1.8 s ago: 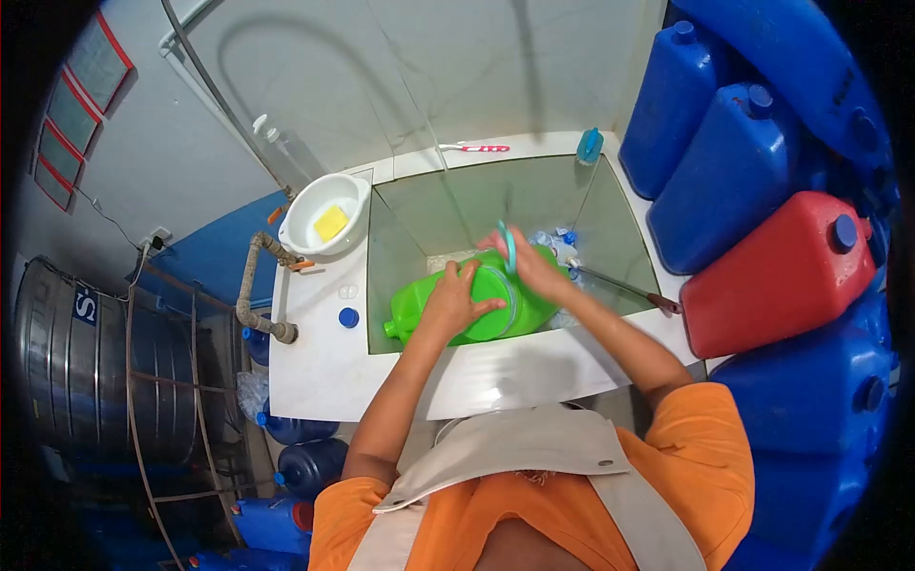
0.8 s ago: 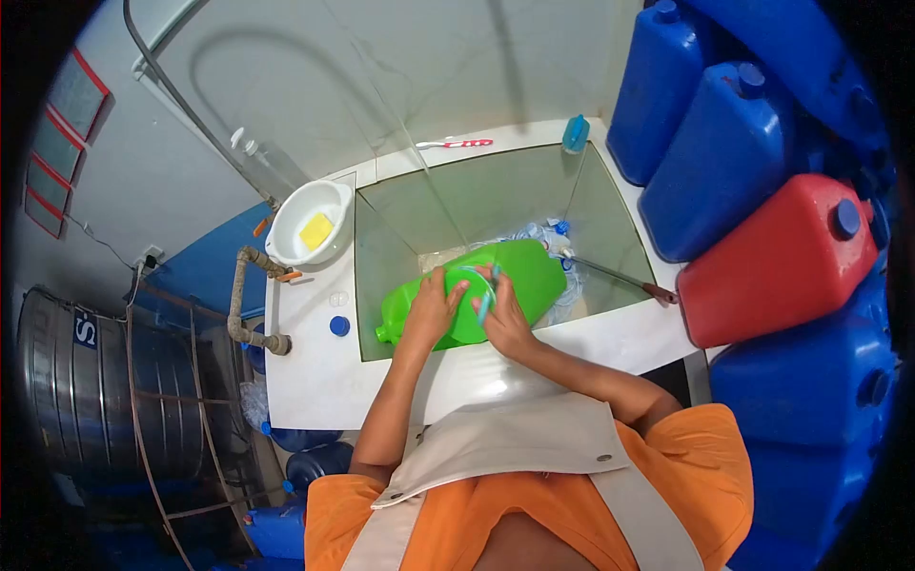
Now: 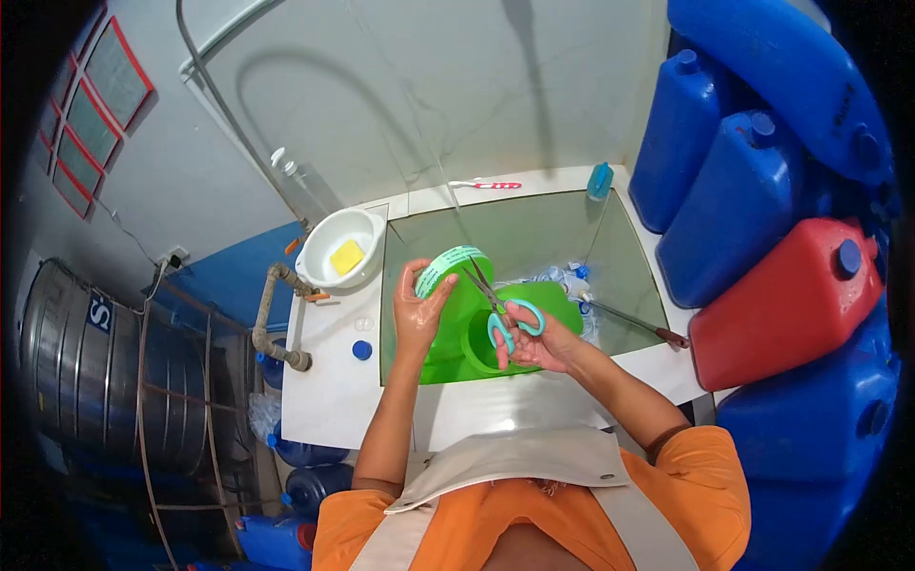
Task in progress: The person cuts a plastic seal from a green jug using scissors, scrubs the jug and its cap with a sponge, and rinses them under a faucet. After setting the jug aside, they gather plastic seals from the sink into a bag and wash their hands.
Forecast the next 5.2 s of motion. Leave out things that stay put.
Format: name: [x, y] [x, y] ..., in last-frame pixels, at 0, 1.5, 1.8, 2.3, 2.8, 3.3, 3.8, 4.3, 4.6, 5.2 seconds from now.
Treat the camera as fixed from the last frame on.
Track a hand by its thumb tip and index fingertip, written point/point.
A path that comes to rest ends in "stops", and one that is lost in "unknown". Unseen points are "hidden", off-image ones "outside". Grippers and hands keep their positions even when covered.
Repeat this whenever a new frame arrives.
large green cap: [457, 277] [469, 271] [480, 272] [468, 291] [409, 274] [417, 281] [402, 309] [433, 268] [459, 259] [400, 271]
teal-handled scissors: [500, 310] [491, 248] [547, 204] [557, 222] [544, 225] [551, 184] stops
yellow sponge: [346, 257] [346, 257] [346, 257] [346, 257] [346, 257] [346, 257] [335, 253] [405, 245] [416, 227] [450, 270]
printed plastic seal band: [445, 264] [463, 268] [484, 262] [502, 259] hidden hidden hidden hidden hidden hidden
left hand: [455, 271]/[440, 266] [478, 268]/[468, 253] [476, 284]/[468, 275] [452, 297]/[447, 265] [400, 279]/[397, 274] [401, 275]/[406, 276] [386, 302]/[393, 295] [396, 255]/[420, 239] [413, 245]/[439, 234] [370, 272]/[388, 262]
right hand: [513, 296]/[505, 335] [506, 252]/[506, 235] [533, 214]/[537, 208] [543, 226]/[547, 222] [546, 221]/[554, 212] [518, 207]/[525, 208] [340, 258]/[340, 254] [421, 258]/[403, 242] [431, 232]/[425, 215] [458, 261]/[456, 248]

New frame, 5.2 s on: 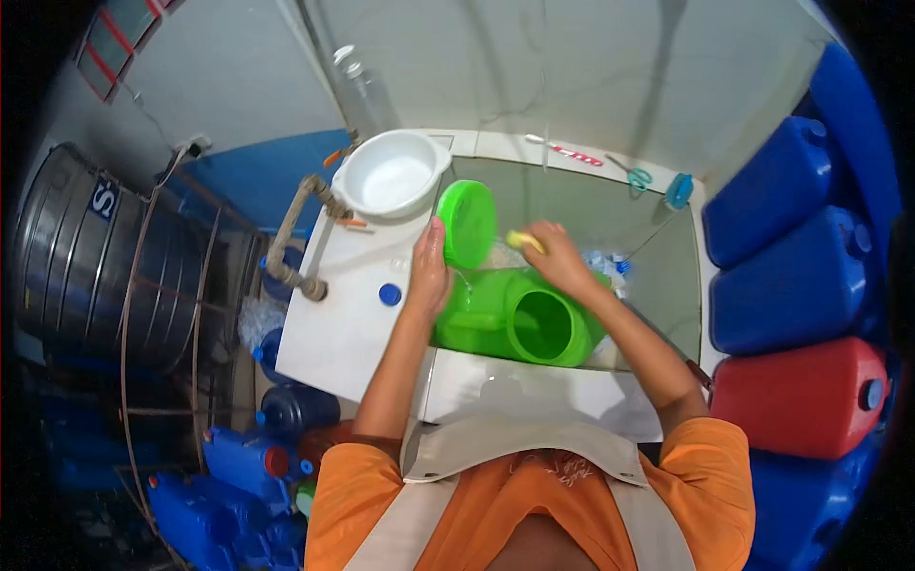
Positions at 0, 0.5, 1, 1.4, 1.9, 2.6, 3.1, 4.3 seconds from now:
green plastic jug: [512, 315] [524, 314] [552, 266] [548, 274] [553, 280] [518, 282] [506, 288] [505, 279]
large green cap: [466, 224] [372, 278] stops
yellow sponge: [523, 240] [508, 308] [603, 184] [594, 184] [574, 177] [550, 233] [509, 209] [526, 253]
left hand: [437, 220]/[458, 211] [482, 328]/[479, 288] [535, 242]/[515, 231] [542, 250]/[523, 246] [552, 270]/[536, 256] [485, 262]/[474, 257] [472, 254]/[463, 274] [471, 234]/[461, 261]
right hand: [536, 233]/[537, 218] [519, 309]/[508, 306] [613, 181]/[605, 183] [594, 202]/[596, 187] [592, 170]/[585, 167] [549, 250]/[551, 232] [506, 239]/[501, 220] [526, 264]/[525, 249]

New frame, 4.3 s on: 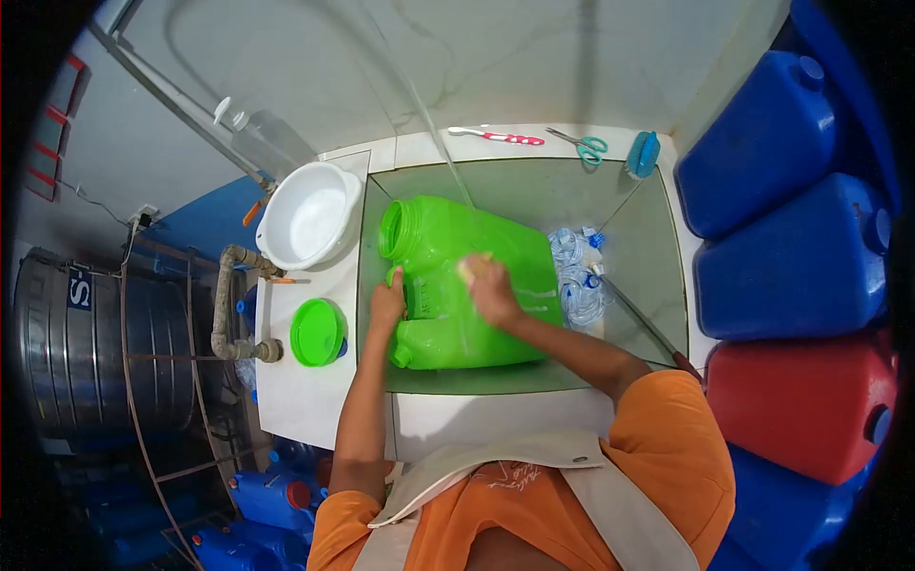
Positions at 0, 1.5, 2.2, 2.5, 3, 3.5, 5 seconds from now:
green plastic jug: [465, 285] [469, 295] [498, 294] [503, 302] [563, 286] [557, 299] [466, 295]
yellow sponge: [470, 267] [548, 241] [543, 238] [546, 228] [556, 218] [571, 202] [527, 249]
left hand: [403, 264]/[403, 291] [399, 284]/[400, 308] [434, 323]/[419, 312] [443, 335]/[426, 321] [571, 274]/[558, 263] [550, 274]/[540, 228] [402, 262]/[398, 258]
right hand: [472, 281]/[468, 263] [535, 249]/[541, 246] [547, 249]/[542, 239] [546, 226]/[541, 223] [583, 262]/[572, 268] [578, 209]/[581, 199] [519, 254]/[522, 245]

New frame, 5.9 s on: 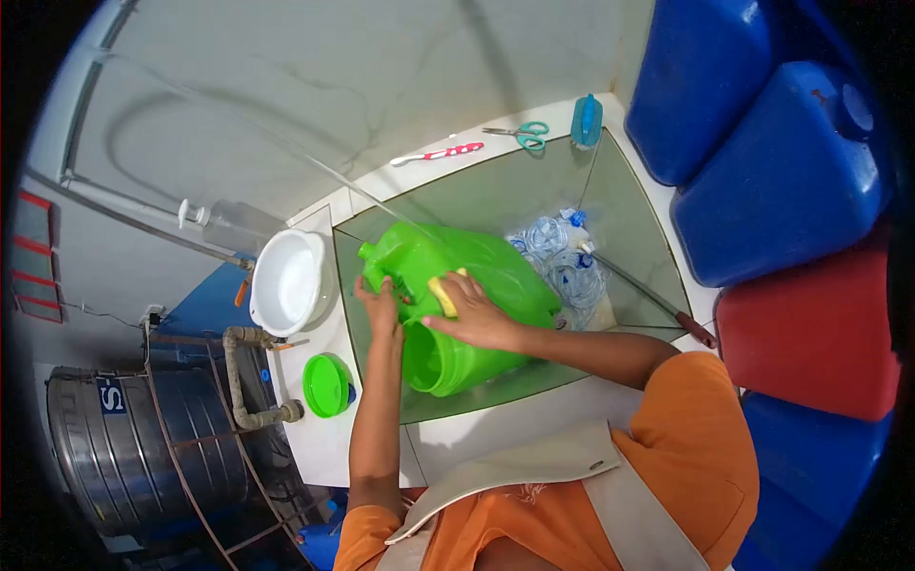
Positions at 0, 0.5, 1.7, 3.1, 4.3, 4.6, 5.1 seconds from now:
green plastic jug: [457, 303] [498, 307] [506, 397] [492, 459] [482, 400] [476, 385] [458, 362]
yellow sponge: [446, 291] [483, 209] hidden hidden [492, 324] [472, 340] [505, 261]
left hand: [387, 272]/[366, 270] [462, 299]/[429, 293] [527, 435]/[520, 427] [516, 480]/[519, 474] [492, 415]/[487, 412] [481, 409]/[474, 404] [448, 368]/[443, 362]
right hand: [441, 312]/[446, 274] [491, 213]/[486, 217] [539, 378]/[532, 374] [578, 361]/[577, 345] [505, 381]/[508, 375] [479, 375]/[471, 362] [499, 283]/[505, 274]

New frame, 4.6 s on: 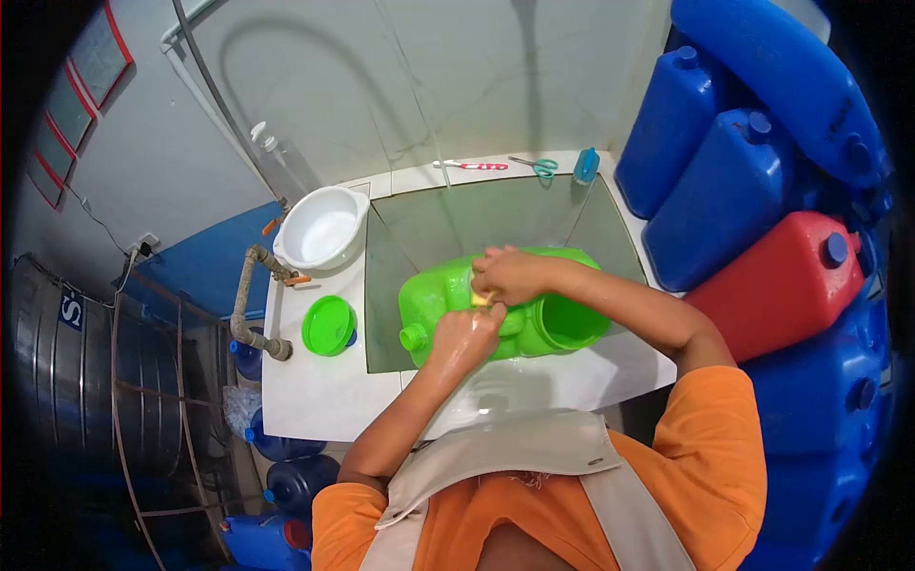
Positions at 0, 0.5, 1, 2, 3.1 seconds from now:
green plastic jug: [493, 304] [473, 298] [466, 281] [479, 255] [477, 282]
yellow sponge: [480, 297] [516, 241] [326, 228] stops
left hand: [492, 331]/[490, 320] [464, 303]/[461, 296] [451, 282]/[440, 269] [460, 224]/[444, 211] [447, 301]/[437, 288]
right hand: [497, 296]/[491, 286] [519, 236]/[524, 234] [412, 187]/[413, 192] [438, 177]/[437, 185] [546, 161]/[546, 162]

